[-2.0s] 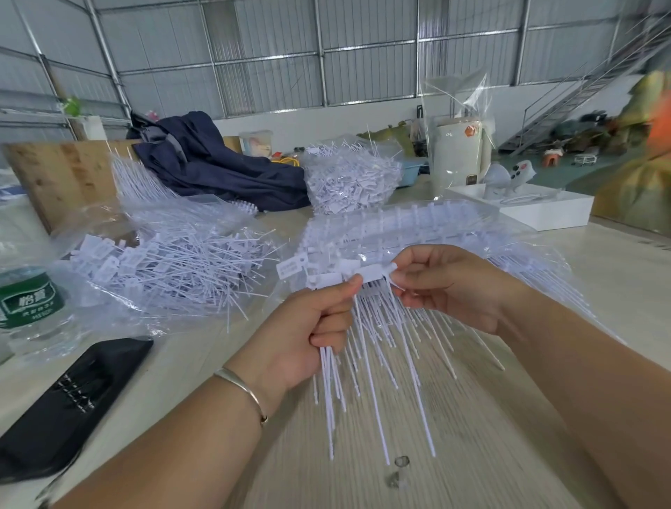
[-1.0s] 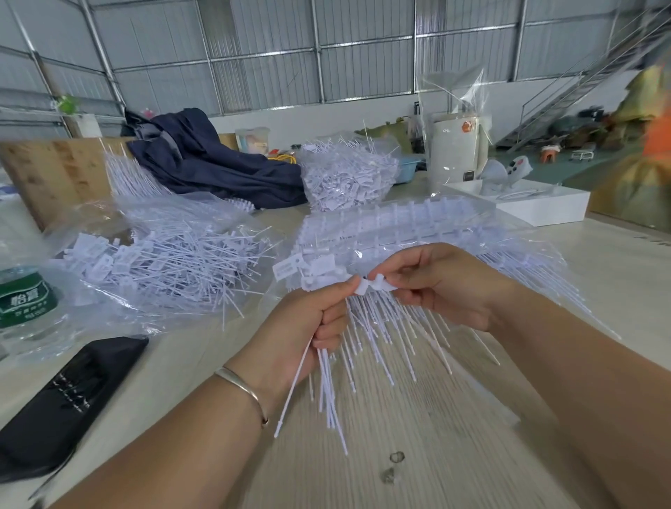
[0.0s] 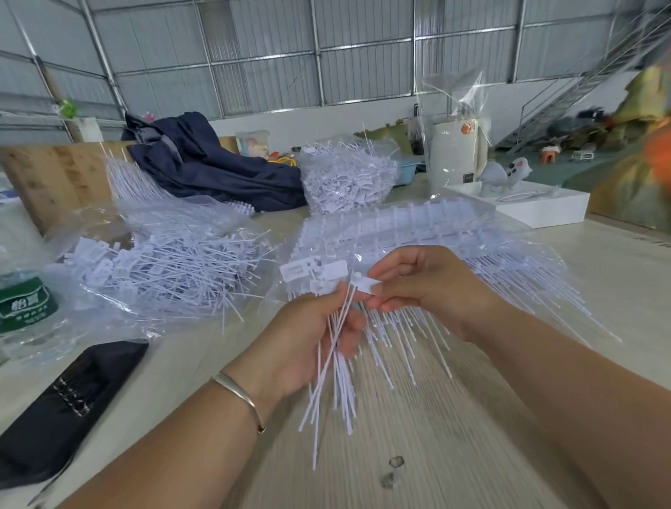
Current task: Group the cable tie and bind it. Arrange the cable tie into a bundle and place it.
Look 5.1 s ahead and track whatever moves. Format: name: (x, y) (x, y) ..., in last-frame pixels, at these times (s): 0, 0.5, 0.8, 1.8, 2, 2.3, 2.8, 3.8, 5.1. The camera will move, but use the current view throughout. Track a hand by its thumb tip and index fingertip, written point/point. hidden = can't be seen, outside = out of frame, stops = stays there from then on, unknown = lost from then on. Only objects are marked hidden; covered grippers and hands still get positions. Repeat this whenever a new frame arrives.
bundle of white cable ties: (331, 313) (297, 285) (309, 279) (151, 162) (155, 235) (144, 238) hidden hidden hidden
left hand: (352, 281)/(372, 299) (296, 231)/(313, 273) (314, 245)/(327, 265) (257, 282)/(261, 284) (258, 292)/(247, 291) (263, 291)/(245, 288) (302, 287)/(317, 291) (365, 292)/(357, 275) (340, 280)/(348, 293)
right hand: (372, 294)/(370, 279) (320, 322)/(305, 320) (320, 332)/(332, 343) (183, 190)/(197, 203) (182, 235)/(186, 219) (169, 240)/(168, 217) (309, 198)/(307, 203) (413, 300)/(401, 287) (461, 82)/(477, 76)

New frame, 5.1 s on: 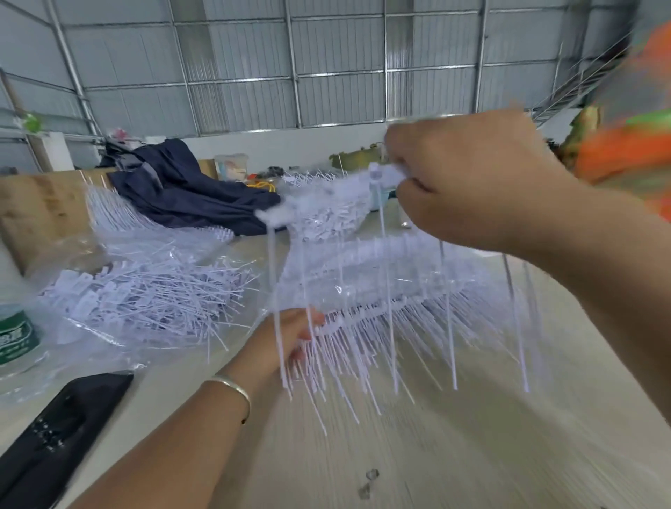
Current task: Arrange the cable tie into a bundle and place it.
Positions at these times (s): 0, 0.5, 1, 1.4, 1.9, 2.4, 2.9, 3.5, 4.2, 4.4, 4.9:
strip of joined white cable ties: (383, 199) (377, 297) (394, 309) (411, 327) (414, 327) (412, 324) (416, 324) (416, 327) stops
left hand: (320, 309)/(328, 321) (291, 280)/(307, 299) (307, 319)/(301, 337) (316, 314)/(311, 334) (320, 312)/(314, 319) (333, 302)/(351, 313) (327, 315)/(328, 316) (324, 325)/(319, 329) (330, 351)/(320, 359) (328, 333)/(319, 345) (313, 322)/(300, 328)
right hand: (416, 166)/(426, 167) (360, 288)/(365, 278) (380, 309)/(402, 286) (340, 309)/(353, 325) (339, 309)/(362, 324) (329, 306)/(337, 326) (342, 308)/(339, 307) (342, 315)/(337, 310) (355, 345)/(345, 343) (353, 336)/(346, 334) (361, 315)/(359, 320)

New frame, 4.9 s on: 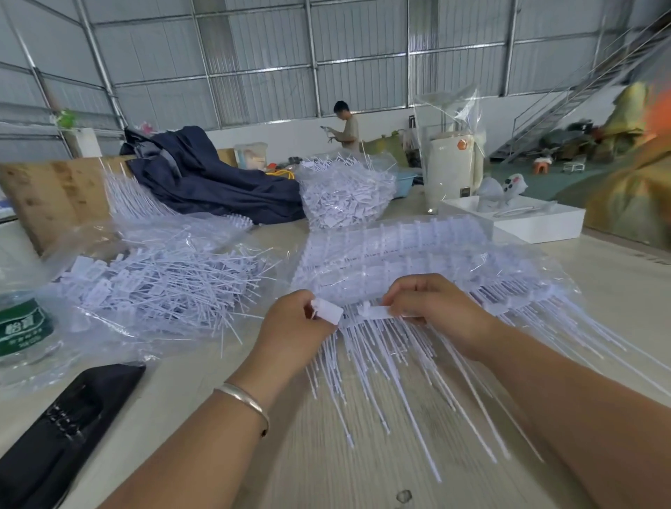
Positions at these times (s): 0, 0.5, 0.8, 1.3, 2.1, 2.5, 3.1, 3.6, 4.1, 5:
strip of joined white cable ties: (456, 325) (453, 328) (448, 321) (436, 327) (438, 324) (439, 325) (452, 339) (445, 336) (444, 317) (424, 330)
small bunch of white cable ties: (323, 313) (312, 316) (303, 315) (331, 352) (292, 317) (301, 312) (332, 319) (349, 312) (329, 310) (312, 321)
left hand: (334, 315)/(319, 321) (373, 314)/(364, 321) (354, 309)/(348, 317) (364, 292)/(367, 299) (344, 315)/(334, 318) (352, 316)/(353, 319) (367, 358)/(342, 354) (352, 323)/(338, 334) (355, 313)/(345, 313) (359, 306)/(331, 310)
right hand: (388, 308)/(386, 313) (360, 308)/(366, 312) (375, 292)/(386, 308) (362, 285)/(370, 317) (361, 301)/(365, 299) (376, 301)/(373, 301) (384, 323)/(381, 328) (380, 318)/(380, 319) (385, 270)/(406, 287) (375, 291)/(392, 309)

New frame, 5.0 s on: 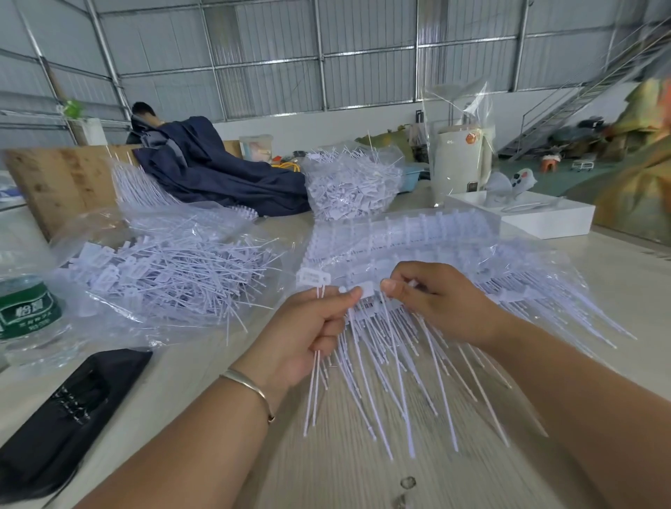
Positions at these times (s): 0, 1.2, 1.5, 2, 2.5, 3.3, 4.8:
strip of joined white cable ties: (430, 320) (432, 318) (427, 322) (440, 320) (439, 324) (443, 276) (413, 319)
small bunch of white cable ties: (318, 310) (318, 302) (311, 310) (317, 295) (345, 286) (328, 290) (332, 321)
left hand: (365, 296)/(337, 299) (356, 310)/(348, 322) (350, 304)/(337, 308) (359, 306)/(350, 312) (364, 307)/(348, 318) (351, 299)/(337, 306) (375, 282)/(375, 298)
right hand: (382, 281)/(398, 300) (369, 287)/(376, 290) (377, 286)/(378, 293) (392, 290)/(387, 291) (391, 297)/(392, 306) (404, 231)/(429, 258) (377, 278)/(394, 298)

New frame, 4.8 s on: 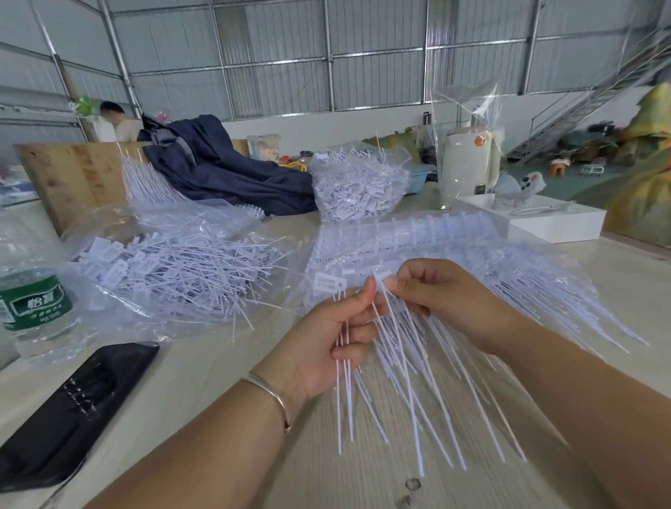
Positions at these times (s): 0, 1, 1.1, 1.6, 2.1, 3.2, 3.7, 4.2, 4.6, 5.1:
strip of joined white cable ties: (419, 320) (421, 321) (423, 321) (450, 336) (440, 326) (416, 320) (413, 323) (417, 325) (436, 329) (462, 347)
small bunch of white cable ties: (339, 320) (326, 314) (328, 314) (347, 299) (335, 297) (319, 307) (339, 311) (333, 307) (323, 299) (358, 304)
left hand: (382, 283)/(382, 299) (366, 298)/(359, 301) (370, 294)/(363, 299) (390, 333)/(377, 336) (357, 305)/(336, 315) (375, 293)/(362, 296) (387, 276)/(391, 289) (370, 305)/(356, 320) (374, 305)/(349, 316) (340, 311)/(335, 317)
right hand: (385, 278)/(401, 299) (392, 276)/(407, 302) (386, 281)/(386, 300) (396, 313)/(404, 320) (398, 289)/(398, 304) (389, 286)/(403, 299) (385, 280)/(381, 295) (382, 286)/(396, 293) (388, 299)/(389, 302) (398, 317)/(414, 326)

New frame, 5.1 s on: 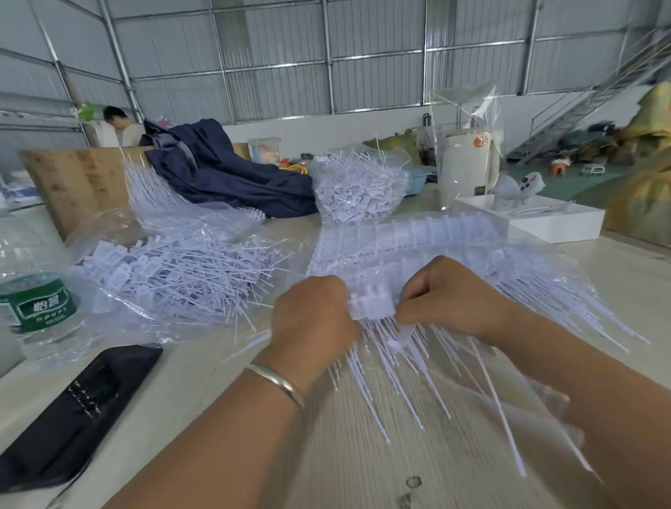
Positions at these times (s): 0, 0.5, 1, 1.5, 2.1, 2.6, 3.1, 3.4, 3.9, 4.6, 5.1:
strip of joined white cable ties: (461, 346) (424, 322) (423, 321) (408, 323) (422, 329) (429, 323) (488, 314) (443, 310) (409, 330) (411, 321) (415, 316)
small bunch of white cable ties: (359, 304) (315, 300) (318, 307) (349, 328) (325, 312) (325, 306) (287, 300) (320, 308) (327, 305) (349, 320) (331, 310)
left hand: (340, 311)/(336, 317) (348, 279)/(346, 302) (372, 298)/(356, 305) (389, 282)/(398, 299) (374, 302)/(367, 306) (381, 304)/(377, 309) (346, 313)/(333, 305) (365, 294)/(355, 306) (390, 304)/(369, 311) (394, 275)/(387, 299) (384, 283)/(379, 303)
right hand: (398, 317)/(414, 326) (400, 286)/(396, 294) (393, 291)/(408, 300) (387, 280)/(377, 300) (389, 290)/(390, 293) (397, 295)/(394, 294) (438, 289)/(438, 290) (430, 285)/(421, 281) (390, 303)/(384, 299) (393, 285)/(387, 287) (400, 280)/(395, 279)

